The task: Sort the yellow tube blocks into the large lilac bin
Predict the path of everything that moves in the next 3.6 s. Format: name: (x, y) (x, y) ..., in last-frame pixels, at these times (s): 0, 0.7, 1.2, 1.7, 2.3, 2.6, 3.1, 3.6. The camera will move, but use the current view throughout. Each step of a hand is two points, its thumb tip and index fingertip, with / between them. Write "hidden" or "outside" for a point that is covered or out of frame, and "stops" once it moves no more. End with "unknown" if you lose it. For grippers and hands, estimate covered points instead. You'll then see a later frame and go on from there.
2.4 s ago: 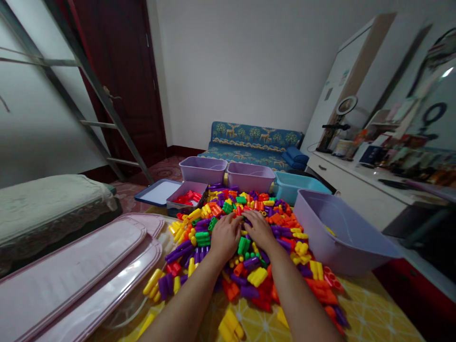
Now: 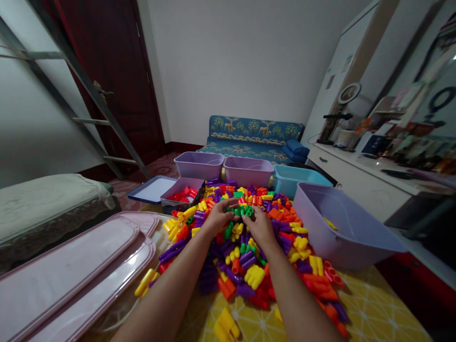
green tube block: (247, 211) (246, 213) (247, 214) (252, 203) (272, 180) hidden hidden hidden
purple tube block: hidden hidden hidden hidden (257, 213) (256, 212) (250, 209) (245, 207)
left hand: (238, 216)/(240, 202) (238, 219)/(241, 207) (234, 219)/(245, 204) (234, 218)/(241, 206) (234, 218)/(241, 207) (235, 218)/(240, 207) (234, 212)/(239, 206) (233, 207)/(233, 201)
right hand: (245, 217)/(246, 209) (242, 216)/(246, 201) (247, 216)/(244, 209) (254, 201)/(253, 201) (265, 185)/(273, 175) (255, 215)/(253, 203) (250, 210)/(247, 203) (249, 207)/(247, 202)

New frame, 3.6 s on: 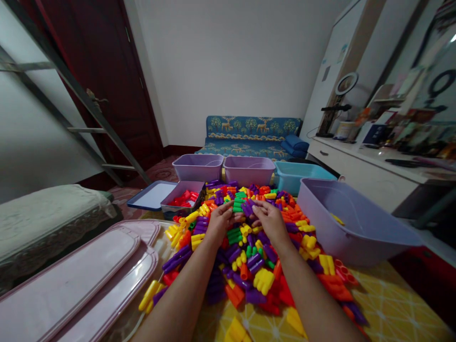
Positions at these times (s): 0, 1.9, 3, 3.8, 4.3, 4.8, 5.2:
purple tube block: (249, 208) (221, 192) hidden hidden hidden hidden hidden
left hand: (236, 209)/(236, 201) (221, 196)/(219, 191) (228, 184)/(227, 177) (244, 212)/(244, 204) stops
right hand: (253, 207)/(251, 202) (251, 216)/(249, 211) (250, 219)/(245, 216) (248, 217)/(244, 202) (246, 215)/(244, 205) (248, 212)/(246, 206) (247, 212)/(246, 206)

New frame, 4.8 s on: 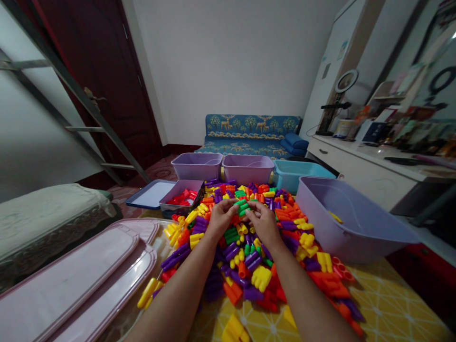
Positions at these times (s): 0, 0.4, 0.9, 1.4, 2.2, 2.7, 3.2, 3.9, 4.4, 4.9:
green tube block: (242, 207) (242, 207) (243, 207) (245, 206) (279, 170) hidden hidden hidden hidden hidden
yellow tube block: hidden hidden hidden hidden hidden hidden (249, 221) (250, 218) (295, 188) hidden
left hand: (241, 206)/(240, 203) (242, 207)/(240, 204) (241, 207)/(240, 205) (241, 207)/(240, 196) (242, 211)/(245, 207) (242, 212)/(245, 207) (242, 213)/(245, 209) (235, 211)/(242, 204) (243, 212)/(245, 210) (241, 213)/(245, 211)
right hand: (246, 210)/(244, 205) (245, 210)/(244, 205) (245, 211)/(244, 205) (247, 209)/(248, 206) (271, 177)/(280, 166) (264, 210)/(264, 202) (263, 226)/(266, 211) (248, 221)/(243, 211) (290, 187)/(290, 188) (291, 187)/(286, 188)

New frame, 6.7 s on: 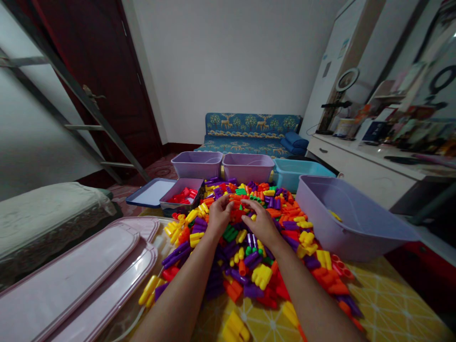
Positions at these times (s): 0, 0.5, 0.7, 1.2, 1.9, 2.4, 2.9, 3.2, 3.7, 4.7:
red tube block: hidden hidden (237, 213) (239, 211) (235, 208) (233, 210) (215, 196) (187, 188) hidden hidden
red tube block: hidden hidden (241, 200) (246, 200) (247, 208) (244, 207) (244, 210) (242, 211) stops
left hand: (232, 202)/(234, 195) (228, 209)/(226, 211) (233, 214)/(233, 200) (241, 214)/(243, 208) (239, 213)/(240, 196) (239, 209)/(240, 203) (219, 190)/(218, 192) (188, 190)/(191, 190) (189, 190)/(196, 189) (241, 207)/(238, 204)
right hand: (246, 215)/(240, 201) (246, 219)/(244, 208) (246, 218)/(243, 202) (248, 205)/(246, 191) (249, 210)/(242, 201) (244, 213)/(242, 200) (248, 210)/(243, 203) (247, 210)/(244, 204) (246, 210)/(243, 205) (243, 211)/(242, 204)

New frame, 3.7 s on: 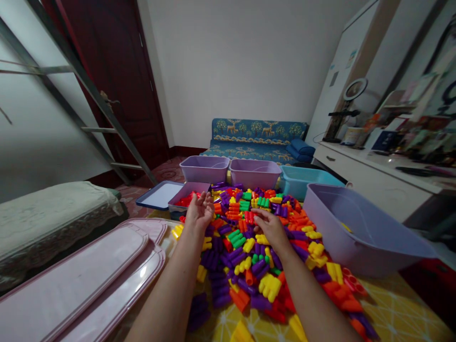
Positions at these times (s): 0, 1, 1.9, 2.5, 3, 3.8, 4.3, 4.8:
red tube block: (249, 218) (248, 216) (202, 194) hidden hidden hidden hidden hidden
orange tube block: hidden hidden hidden (238, 217) (242, 217) (245, 208) (249, 209) (250, 209)
left hand: (197, 194)/(205, 194) (249, 214)/(246, 210) (203, 198)/(203, 192) (241, 221)/(239, 213) (240, 225)/(247, 213) (241, 206)/(236, 204) (245, 208)/(240, 207) (248, 210)/(242, 208)
right hand: (254, 217)/(251, 211) (251, 218)/(249, 210) (253, 215)/(252, 212) (253, 217)/(250, 214) (252, 230)/(247, 218) (252, 215)/(251, 213) (256, 211)/(254, 208) (256, 211)/(256, 205)

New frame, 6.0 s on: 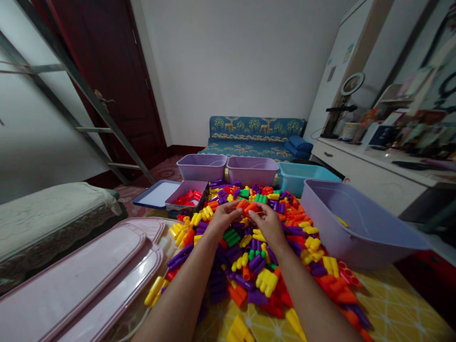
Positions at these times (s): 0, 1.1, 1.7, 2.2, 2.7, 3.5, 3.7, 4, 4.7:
handful of yellow and purple tube blocks: hidden hidden hidden hidden (252, 235) (246, 228) (247, 222) (248, 213) (243, 208)
left hand: (246, 210)/(245, 202) (241, 205)/(240, 200) (238, 202)/(236, 198) (237, 204)/(238, 202) (238, 215)/(231, 214) (232, 241)/(245, 218) (240, 238)/(250, 214) (248, 225)/(248, 202) (244, 207)/(241, 207)
right hand: (249, 210)/(250, 204) (257, 210)/(255, 203) (242, 210)/(240, 210) (253, 205)/(251, 197) (264, 225)/(271, 217) (251, 245)/(246, 215) (248, 235)/(245, 211) (249, 221)/(248, 205) (252, 212)/(252, 202)

